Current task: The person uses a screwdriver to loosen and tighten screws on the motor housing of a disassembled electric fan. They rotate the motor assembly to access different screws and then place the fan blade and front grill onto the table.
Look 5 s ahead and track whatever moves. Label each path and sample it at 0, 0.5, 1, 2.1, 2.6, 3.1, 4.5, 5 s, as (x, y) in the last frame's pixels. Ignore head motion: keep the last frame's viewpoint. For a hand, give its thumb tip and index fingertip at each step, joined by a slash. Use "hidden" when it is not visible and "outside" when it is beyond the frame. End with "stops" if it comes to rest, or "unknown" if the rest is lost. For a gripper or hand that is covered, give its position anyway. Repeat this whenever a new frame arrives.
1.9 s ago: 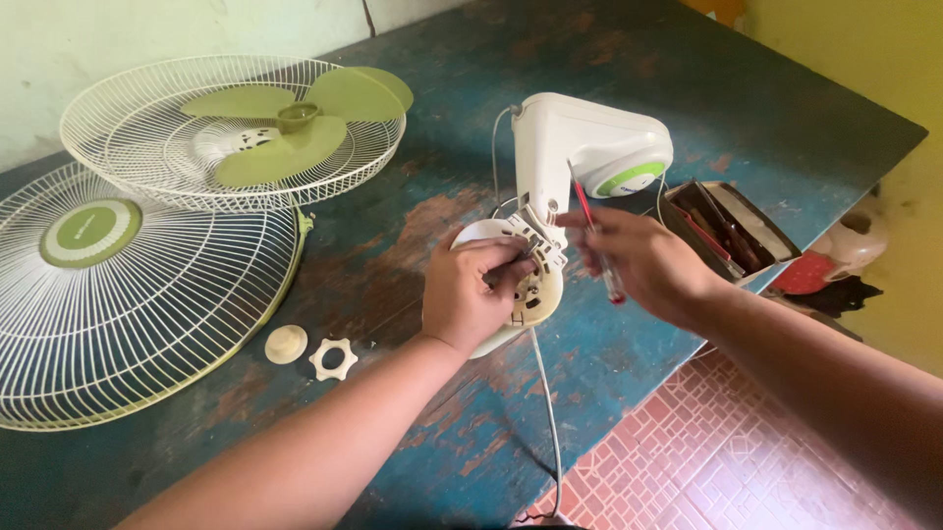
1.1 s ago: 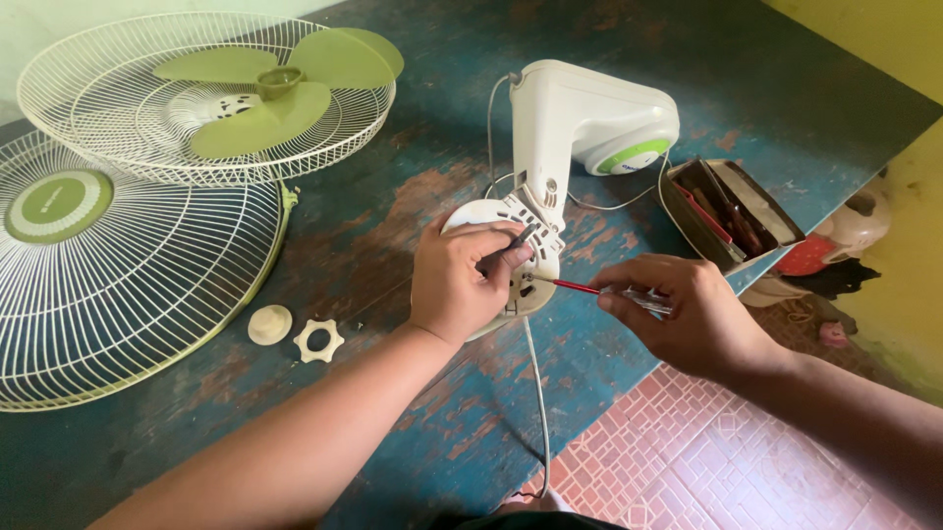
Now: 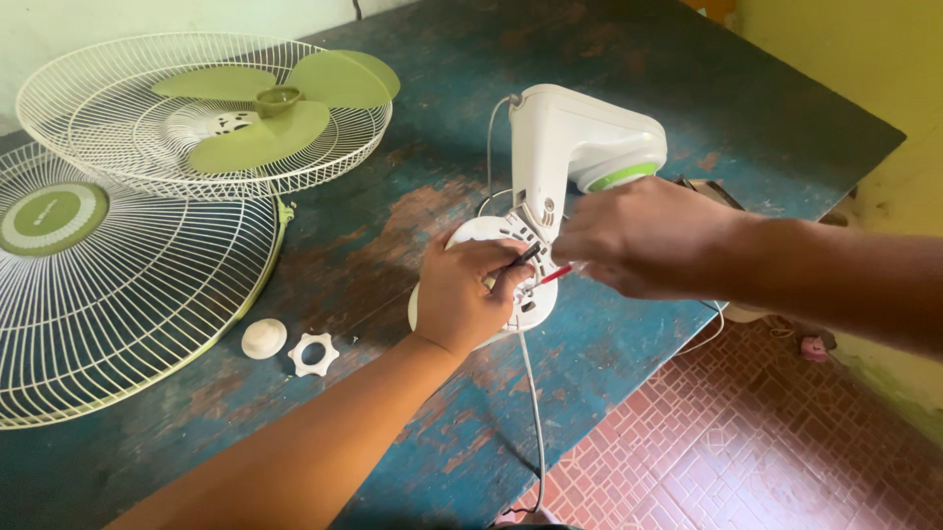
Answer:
red and clear screwdriver: (566, 269) (582, 267) (581, 260) (574, 239) (577, 241) (581, 248) (593, 252) (578, 286)
right hand: (574, 266)/(562, 257) (587, 275)/(583, 260) (588, 272)/(570, 261) (577, 209)/(592, 180) (575, 220)/(594, 200) (590, 232)/(604, 229) (608, 234)/(597, 239) (551, 230)/(546, 244)

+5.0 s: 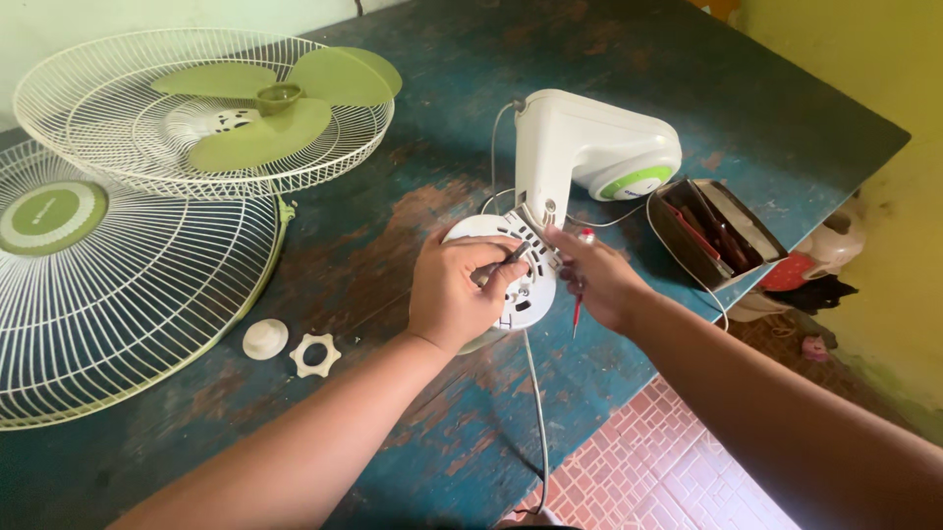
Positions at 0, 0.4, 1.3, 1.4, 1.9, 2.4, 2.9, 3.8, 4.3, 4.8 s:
white fan motor and stand assembly: (544, 208) (535, 196) (577, 149) (581, 147) (588, 150) (603, 147) (607, 141) (616, 141) (610, 133) (623, 126)
red and clear screwdriver: (581, 287) (592, 255) (635, 132) (642, 127) (646, 130) (667, 133) (673, 127) (712, 97) (702, 75) (734, 79)
left hand: (524, 264)/(515, 259) (512, 261)/(503, 248) (513, 231)/(499, 204) (510, 233)/(500, 207) (494, 220)/(516, 224) (546, 339)/(431, 130) (538, 301)/(428, 126) (535, 307)/(426, 137) (521, 328)/(431, 130) (532, 310)/(418, 116)
right hand: (553, 231)/(548, 245) (519, 204)/(504, 217) (568, 105)/(549, 104) (573, 100)/(559, 98) (576, 104)/(560, 107) (596, 97)/(586, 92) (614, 98)/(582, 93) (675, 47)/(616, 59) (660, 40)/(607, 46) (682, 39)/(641, 31)

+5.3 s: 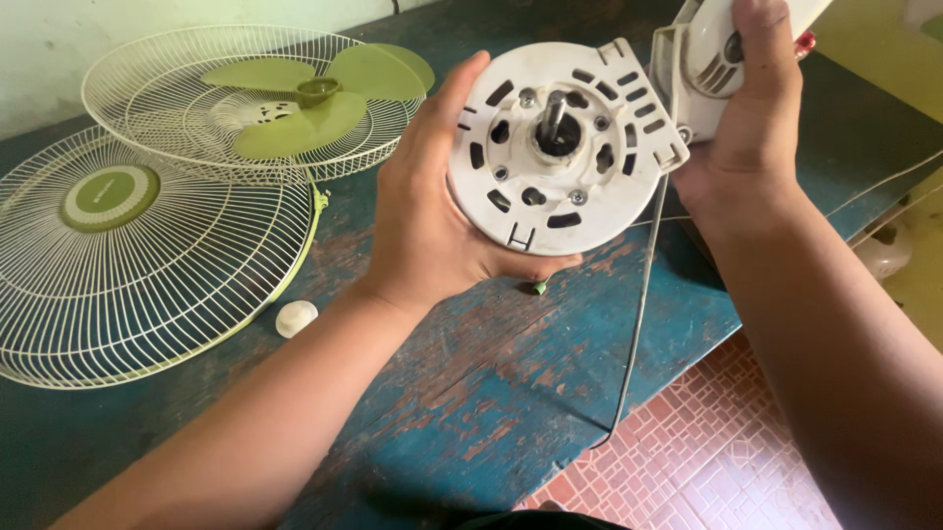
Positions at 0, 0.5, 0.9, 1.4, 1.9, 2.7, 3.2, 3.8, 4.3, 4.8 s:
white fan motor and stand assembly: (681, 88) (690, 100) (692, 95) (695, 91) (694, 89) (694, 82) (705, 74) (699, 91) (684, 111) (683, 110)
red and clear screwdriver: (803, 46) (809, 27) (812, 26) (818, 25) (824, 23) (820, 32) hidden hidden hidden hidden
left hand: (579, 269)/(473, 69) (572, 302)/(501, 86) (577, 294)/(495, 84) (582, 280)/(484, 78) (572, 290)/(482, 77) (575, 278)/(486, 73) (585, 230)/(501, 40) (610, 252)/(533, 37) (623, 261)/(531, 69) (589, 198)/(562, 144)
right hand: outside (753, 8)/(719, 15) (758, 3)/(719, 10) (769, 2)/outside outside outside outside (793, 3)/(738, 6) (775, 23)/(711, 26) (777, 16)/(711, 19)

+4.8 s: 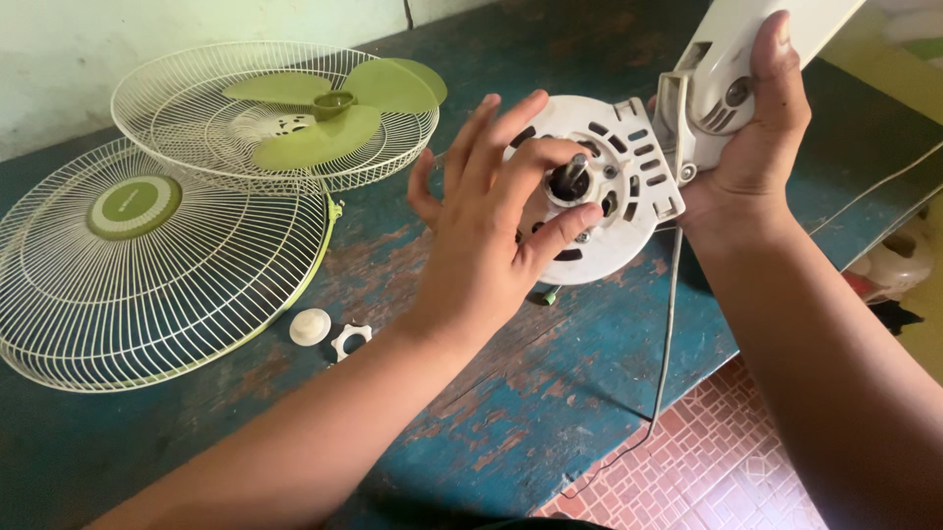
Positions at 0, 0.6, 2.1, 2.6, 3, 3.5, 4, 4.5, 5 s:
white fan motor and stand assembly: (688, 130) (688, 127) (719, 109) (685, 138) (653, 167) (612, 210) (571, 229) (565, 231) (556, 231)
red and clear screwdriver: hidden hidden hidden hidden hidden hidden (636, 285) (606, 254) (568, 266)
left hand: (596, 215)/(569, 162) (619, 312)/(526, 104) (592, 280)/(512, 96) (567, 309)/(500, 129) (558, 218)/(547, 208) (522, 232)/(536, 234) (496, 243)/(509, 246) (500, 242)/(505, 249) (500, 247)/(503, 258)
right hand: (781, 40)/(716, 41) (778, 39)/(717, 36) (823, 7)/(756, 11) (770, 38)/(720, 34) (717, 87)/(684, 87) (659, 154)/(614, 163) (615, 241)/(606, 244) (628, 226)/(626, 229) (580, 257)/(586, 249)

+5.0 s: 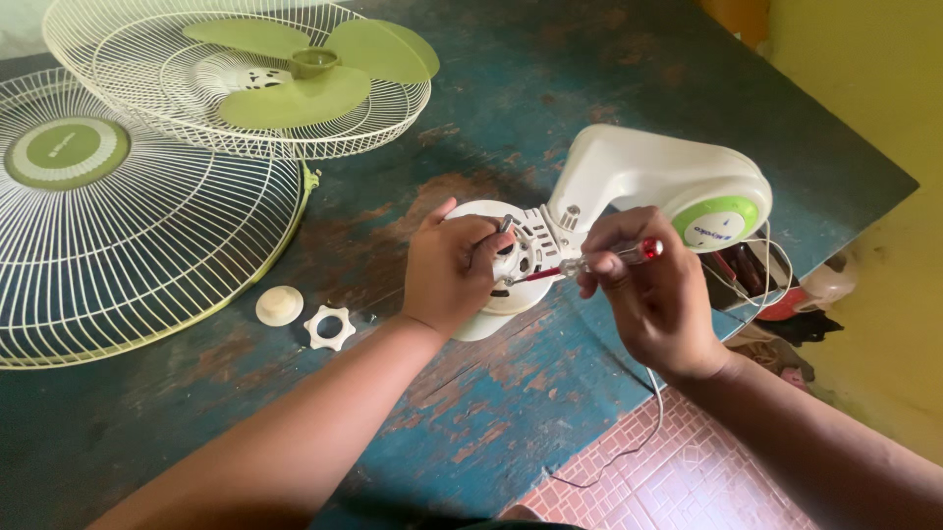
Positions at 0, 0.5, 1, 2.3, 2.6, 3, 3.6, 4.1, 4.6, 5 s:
white fan motor and stand assembly: (560, 225) (552, 228) (552, 228) (586, 253) (586, 256) (588, 260) (587, 256) (588, 253) (584, 250) (578, 253)
red and clear screwdriver: (581, 265) (570, 267) (567, 249) (595, 326) (615, 335) (605, 334) (611, 333) (641, 275) (617, 248) hidden
left hand: (500, 236)/(501, 248) (500, 237)/(496, 248) (500, 241)/(501, 243) (540, 295)/(549, 292) (538, 293)/(548, 291) (550, 299)/(553, 293) (541, 296)/(540, 284) (541, 313)/(534, 277) (554, 348)/(519, 233) (535, 372)/(507, 224)
right hand: (596, 257)/(600, 249) (585, 262)/(589, 250) (567, 264)/(568, 224) (617, 334)/(669, 345) (629, 353)/(641, 321) (627, 329)/(647, 327) (620, 313)/(637, 367) (657, 278)/(653, 309) (585, 226)/(578, 259) (554, 229)/(539, 239)

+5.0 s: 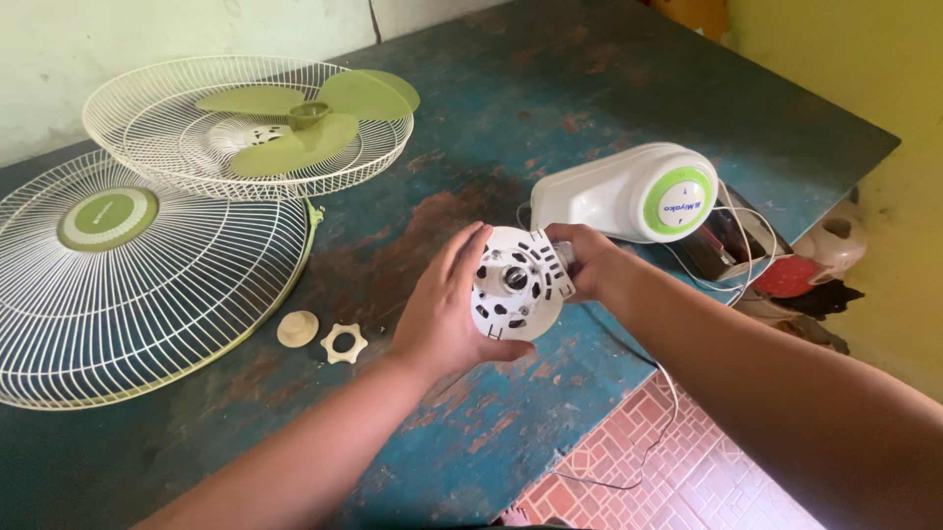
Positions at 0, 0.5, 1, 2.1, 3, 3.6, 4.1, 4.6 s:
white fan motor and stand assembly: (560, 247) (570, 245) (584, 230) (595, 217) (583, 233) (563, 251) (561, 252) (545, 250)
red and clear screwdriver: hidden hidden hidden hidden hidden hidden (631, 269) (535, 325)
left hand: (529, 359)/(482, 226) (511, 351)/(484, 225) (523, 348)/(497, 213) (533, 277)/(498, 200) (521, 240)/(515, 240) (502, 250)/(499, 257) (502, 250)/(497, 257) (488, 242)/(486, 240)
right hand: (540, 232)/(528, 244) (572, 234)/(549, 227) (594, 222)/(564, 211) (607, 207)/(580, 194) (594, 227)/(560, 212) (573, 229)/(543, 241) (612, 258)/(607, 287) (531, 338)/(518, 331)

